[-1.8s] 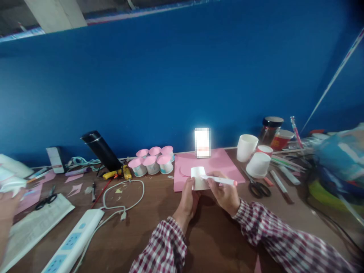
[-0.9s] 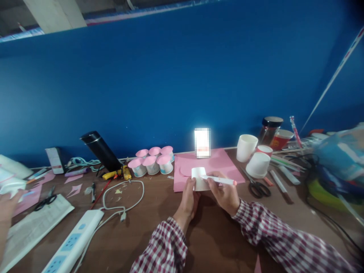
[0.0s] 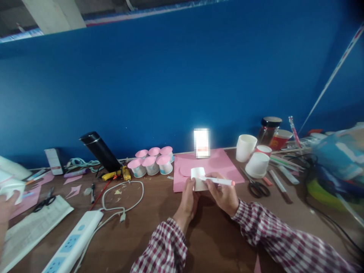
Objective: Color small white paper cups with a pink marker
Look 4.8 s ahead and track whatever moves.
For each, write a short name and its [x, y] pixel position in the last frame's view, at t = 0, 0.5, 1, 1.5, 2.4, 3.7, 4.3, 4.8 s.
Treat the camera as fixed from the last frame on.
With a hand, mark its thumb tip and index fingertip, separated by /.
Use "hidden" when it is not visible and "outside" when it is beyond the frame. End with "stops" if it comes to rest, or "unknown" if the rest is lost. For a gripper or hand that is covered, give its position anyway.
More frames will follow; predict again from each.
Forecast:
small white paper cup: [199, 179] [199, 179] [199, 179] [199, 179] [199, 179] [192, 176] [189, 172] [191, 169]
pink marker with white barrel: [218, 180] [221, 179] [221, 178] [220, 179] [221, 178] [214, 183] [209, 186] [210, 183]
left hand: [195, 177]/[201, 176] [195, 177]/[200, 175] [195, 177]/[201, 175] [195, 177]/[201, 175] [195, 177]/[202, 175] [185, 175]/[194, 172] [178, 173]/[192, 170] [186, 175]/[191, 174]

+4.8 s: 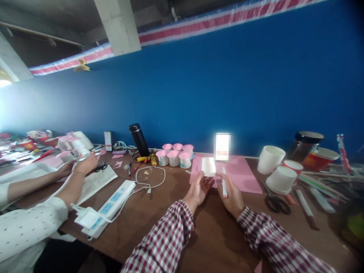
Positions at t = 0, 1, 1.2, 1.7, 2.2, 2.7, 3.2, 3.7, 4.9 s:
small white paper cup: [209, 167] [213, 172] stops
pink marker with white barrel: [224, 184] [230, 180] [231, 179] stops
left hand: [203, 171]/[208, 172] [213, 176]/[212, 169] [215, 178]/[213, 170] [215, 177]/[214, 172] [215, 178]/[213, 174] [214, 177]/[216, 174] stops
right hand: [219, 182]/[217, 174] [221, 179]/[224, 171] [220, 179]/[223, 171] [225, 177]/[229, 169] stops

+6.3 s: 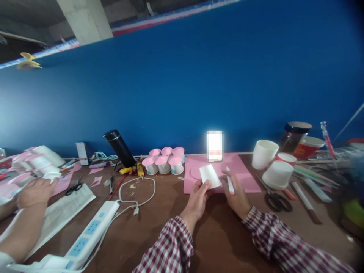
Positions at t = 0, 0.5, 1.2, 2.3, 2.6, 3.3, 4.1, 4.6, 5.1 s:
pink marker with white barrel: [230, 181] [238, 181] [239, 183] [235, 180] [238, 174] stops
left hand: [209, 181]/[211, 179] [204, 180]/[207, 179] [197, 175]/[206, 173] [199, 176]/[204, 175] stops
right hand: [224, 179]/[222, 172] [231, 178]/[226, 171] [231, 179]/[227, 174] [223, 178]/[223, 177] [230, 170]/[230, 176] [229, 173]/[229, 176] stops

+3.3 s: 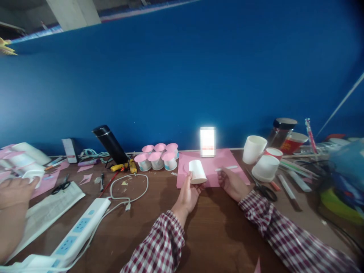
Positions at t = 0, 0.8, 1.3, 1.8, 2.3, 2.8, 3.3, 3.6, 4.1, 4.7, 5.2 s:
pink marker with white barrel: [227, 168] [227, 168] [227, 168] [226, 168] [226, 168] [226, 168] [227, 179] [226, 179] [227, 181] stops
right hand: [220, 168]/[220, 170] [219, 167]/[220, 170] [219, 167]/[219, 170] [218, 167]/[219, 172] [218, 167]/[219, 173] [218, 168]/[218, 174] [216, 175]/[216, 171] [216, 175]/[216, 170] [218, 177]/[216, 174] [215, 179]/[215, 176] [218, 178]/[217, 172]

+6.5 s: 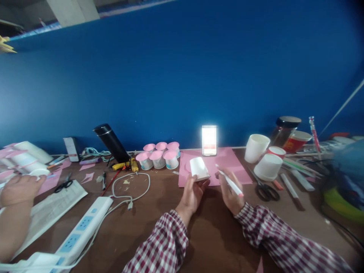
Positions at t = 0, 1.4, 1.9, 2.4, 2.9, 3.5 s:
small white paper cup: [199, 169] hidden [206, 173] stops
right hand: [221, 176]/[218, 168] [217, 179]/[216, 178] stops

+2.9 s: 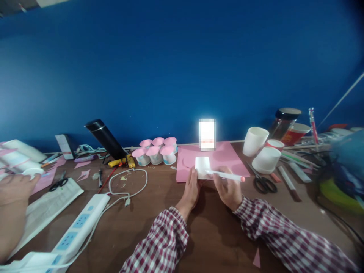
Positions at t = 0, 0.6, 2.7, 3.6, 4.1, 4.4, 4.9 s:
pink marker with white barrel: [227, 175] [227, 175] [224, 177] [225, 175] [227, 173] [228, 171] [232, 166]
right hand: [214, 174]/[212, 173] [214, 174]/[213, 174] [212, 176]/[210, 175] [213, 174]/[211, 174] [215, 171]/[213, 172] [217, 169]/[215, 171] [221, 165]/[219, 168]

